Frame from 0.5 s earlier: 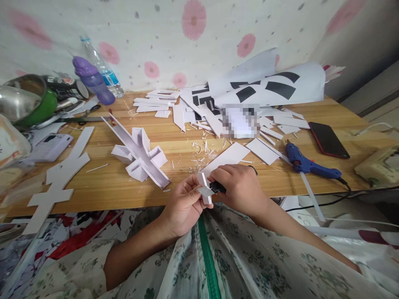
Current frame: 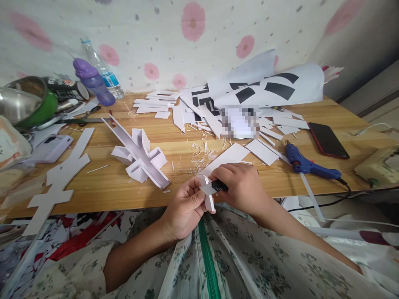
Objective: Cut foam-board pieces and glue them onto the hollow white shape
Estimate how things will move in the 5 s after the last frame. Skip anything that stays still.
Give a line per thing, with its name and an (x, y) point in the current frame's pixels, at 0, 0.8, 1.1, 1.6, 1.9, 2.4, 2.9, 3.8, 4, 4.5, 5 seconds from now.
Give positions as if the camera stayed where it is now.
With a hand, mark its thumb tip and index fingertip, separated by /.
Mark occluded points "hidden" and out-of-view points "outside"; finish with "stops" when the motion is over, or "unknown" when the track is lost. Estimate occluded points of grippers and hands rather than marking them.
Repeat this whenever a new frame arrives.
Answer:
black utility knife: (221, 186) (221, 189) (221, 184) (220, 184) (216, 161) (217, 152) stops
small white foam-board piece: (208, 194) (208, 194) (209, 197) (208, 197) (206, 192) (195, 193) (187, 206) (158, 174) (158, 175) (157, 175) (155, 177)
left hand: (208, 191)/(205, 191) (207, 192)/(204, 192) (208, 191)/(203, 192) (208, 190)/(204, 192) (207, 189)/(203, 191) (198, 189)/(192, 194) (190, 207)/(180, 210) (145, 182)/(156, 180) (145, 182)/(156, 180) (155, 183)/(156, 180) (158, 184)/(154, 175)
right hand: (212, 185)/(215, 181) (213, 185)/(215, 183) (212, 183)/(214, 179) (212, 183)/(213, 178) (211, 160)/(211, 158) (200, 168)/(194, 168) (188, 198)/(193, 193) (156, 167)/(160, 174) (158, 167)/(161, 174) (162, 178)/(157, 179) (159, 178)/(160, 179)

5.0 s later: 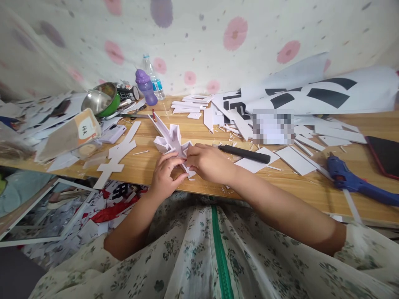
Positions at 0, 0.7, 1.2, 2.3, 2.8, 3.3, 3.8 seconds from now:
small white foam-board piece: (186, 164) (186, 165) (185, 164) hidden (177, 157) (184, 151) (212, 164)
blue hot glue gun: (350, 179) (350, 179) (350, 179) (350, 179) (350, 179) (374, 178) (273, 177)
right hand: (189, 166)/(189, 167) (192, 165)/(190, 166) (190, 164)/(188, 165) (271, 174)/(262, 166) (397, 202)/(376, 178) (373, 192)/(373, 176) (264, 194)/(250, 190)

